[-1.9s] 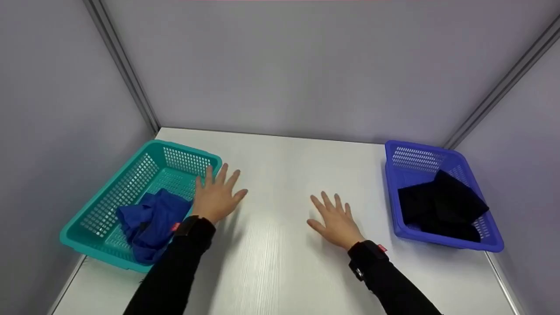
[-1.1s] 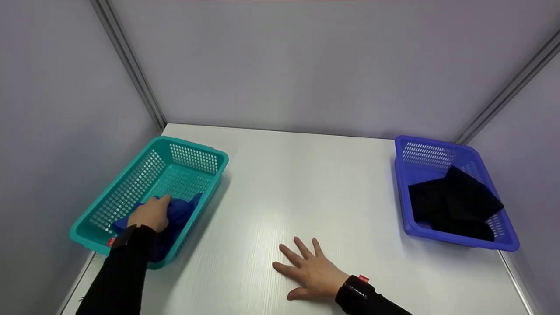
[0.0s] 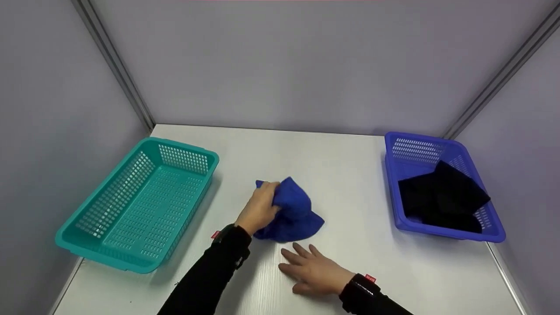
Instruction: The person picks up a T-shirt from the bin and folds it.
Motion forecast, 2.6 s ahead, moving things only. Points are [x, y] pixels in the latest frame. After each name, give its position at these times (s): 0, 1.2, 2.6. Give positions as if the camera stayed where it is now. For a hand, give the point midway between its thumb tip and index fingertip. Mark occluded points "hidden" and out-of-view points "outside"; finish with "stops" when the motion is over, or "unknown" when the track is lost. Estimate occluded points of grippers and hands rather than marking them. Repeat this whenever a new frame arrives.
blue T-shirt: [291, 213] [286, 230] [314, 192]
left hand: [278, 194] [295, 177] [295, 186]
right hand: [286, 277] [286, 203] [334, 150]

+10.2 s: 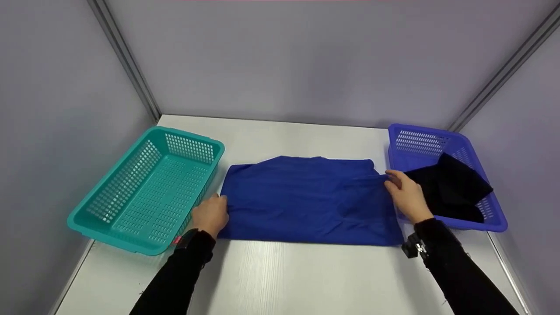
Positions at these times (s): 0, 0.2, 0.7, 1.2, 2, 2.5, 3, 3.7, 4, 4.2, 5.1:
blue T-shirt: [308, 201] [307, 202] [307, 211] [304, 212] [304, 214] [306, 213] [307, 229] [304, 229] [304, 230] [307, 230] [307, 221]
left hand: [224, 207] [236, 207] [248, 223] [237, 187] [240, 186] [252, 173] [240, 211] [242, 217] [240, 204] [238, 188] [233, 185]
right hand: [385, 179] [372, 185] [352, 217] [351, 196] [355, 181] [359, 181] [358, 230] [339, 219] [352, 223] [364, 190] [366, 190]

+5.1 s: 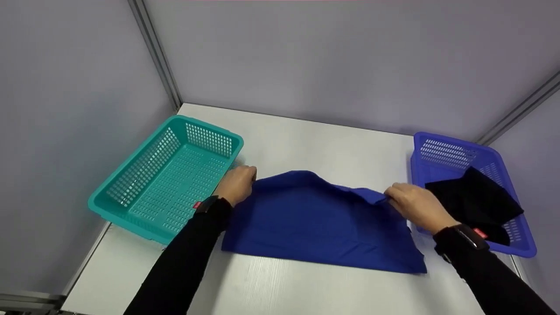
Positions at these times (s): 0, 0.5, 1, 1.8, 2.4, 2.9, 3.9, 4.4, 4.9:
blue T-shirt: [322, 226] [323, 228] [323, 223] [323, 205] [325, 188] [327, 184] [330, 188] [330, 196] [326, 202]
left hand: [250, 181] [264, 207] [273, 231] [304, 257] [306, 240] [297, 230] [305, 231] [302, 237] [308, 206]
right hand: [387, 200] [371, 240] [361, 217] [334, 185] [309, 210] [318, 202] [362, 239] [365, 251] [351, 211]

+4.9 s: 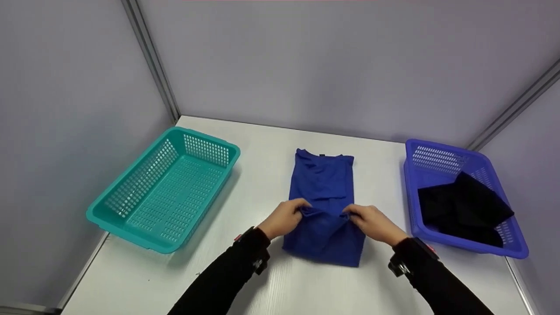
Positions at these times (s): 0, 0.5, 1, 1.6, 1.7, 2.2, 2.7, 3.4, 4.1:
blue T-shirt: [322, 208] [322, 206] [322, 206] [320, 205] [320, 215] [314, 238] [312, 238] [312, 234] [312, 233]
left hand: [304, 213] [290, 194] [289, 245] [289, 216] [287, 216] [286, 199] [279, 206] [276, 229] [271, 254]
right hand: [347, 217] [343, 199] [344, 253] [362, 220] [359, 222] [346, 211] [344, 217] [343, 235] [346, 262]

